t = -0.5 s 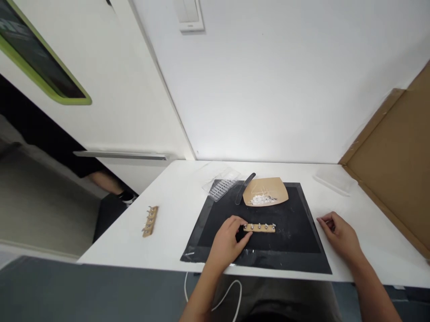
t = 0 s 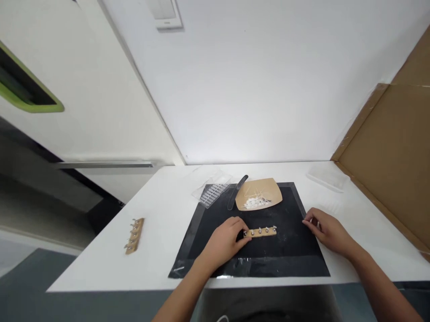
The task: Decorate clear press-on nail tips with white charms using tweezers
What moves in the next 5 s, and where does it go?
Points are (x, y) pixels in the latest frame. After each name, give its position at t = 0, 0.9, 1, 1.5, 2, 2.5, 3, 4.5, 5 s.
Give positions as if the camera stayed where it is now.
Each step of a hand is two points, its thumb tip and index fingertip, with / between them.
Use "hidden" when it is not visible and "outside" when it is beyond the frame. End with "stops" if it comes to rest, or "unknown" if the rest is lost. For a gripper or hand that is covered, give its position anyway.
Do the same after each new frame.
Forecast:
wooden nail stand with metal holders: (260, 233) (276, 223) (275, 223) (272, 222) stops
left hand: (249, 236)/(248, 234) (267, 226)/(265, 223) (265, 226)/(264, 223) (263, 226)/(260, 224) (264, 222)/(262, 223) (263, 221)/(263, 223) (263, 221)/(261, 223) (259, 220)/(256, 222) (260, 222)/(254, 224)
right hand: (305, 220)/(308, 222) (287, 206)/(279, 203) (285, 207)/(277, 199) (277, 230)/(274, 219) (275, 228)/(272, 214) (275, 229)/(271, 210) (275, 229)/(271, 206) (276, 229)/(272, 213) (275, 229)/(273, 218)

